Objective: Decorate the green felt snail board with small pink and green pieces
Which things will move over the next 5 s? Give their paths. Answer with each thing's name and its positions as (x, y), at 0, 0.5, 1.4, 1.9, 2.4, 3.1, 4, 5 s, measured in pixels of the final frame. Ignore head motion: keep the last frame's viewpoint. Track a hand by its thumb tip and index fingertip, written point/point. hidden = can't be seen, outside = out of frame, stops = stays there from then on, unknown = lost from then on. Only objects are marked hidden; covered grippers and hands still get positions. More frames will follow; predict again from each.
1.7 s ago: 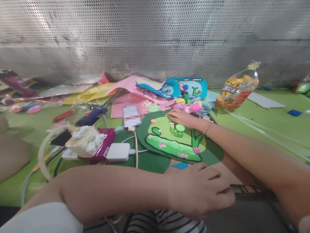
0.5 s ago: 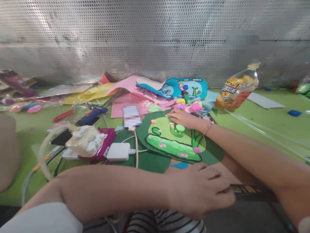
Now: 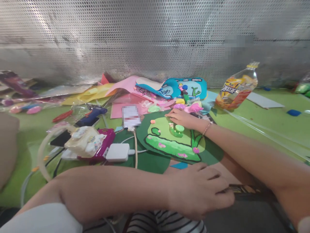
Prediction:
right hand: (171, 119)/(165, 117) (169, 119)/(165, 115) (169, 119)/(165, 116) (170, 120)/(165, 117) (169, 120)/(165, 117) (169, 120)/(165, 115) (172, 113)/(166, 111) (171, 114)/(166, 115)

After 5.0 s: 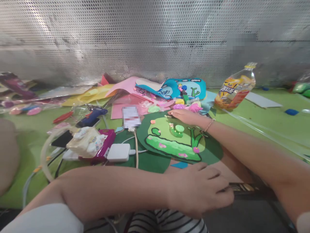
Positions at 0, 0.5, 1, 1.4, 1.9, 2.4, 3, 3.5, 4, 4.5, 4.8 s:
right hand: (171, 114)/(166, 115) (171, 115)/(166, 115) (170, 117)/(165, 117) (169, 119)/(165, 117) (169, 119)/(164, 117) (169, 119)/(165, 118) (169, 119)/(165, 119) (169, 120)/(165, 118) stops

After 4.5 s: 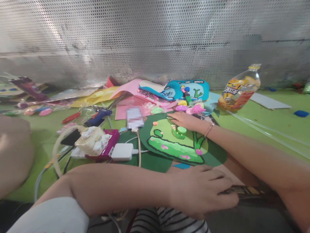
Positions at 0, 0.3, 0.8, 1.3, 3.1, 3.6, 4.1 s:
smartphone: (135, 118) (135, 118) (135, 118) (135, 118) (132, 115) (133, 115) (129, 113)
thick beige charging cable: (140, 153) (140, 153) (140, 153) (140, 153) (139, 167) (145, 169) (139, 180)
left hand: (217, 208)/(232, 197) (217, 208)/(234, 197) (217, 207)/(232, 198) (217, 208)/(232, 198) (137, 125)/(135, 116) (132, 119)/(132, 121) (132, 121)/(133, 124)

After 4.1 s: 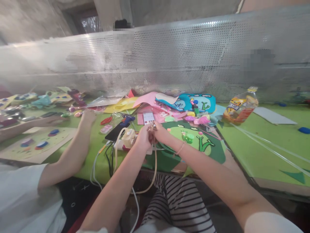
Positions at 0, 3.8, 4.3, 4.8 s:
thick beige charging cable: (155, 170) hidden (114, 147) (114, 147)
right hand: (150, 131)/(148, 128) (199, 121)/(206, 128) (198, 121)/(205, 128) (191, 126)/(185, 125)

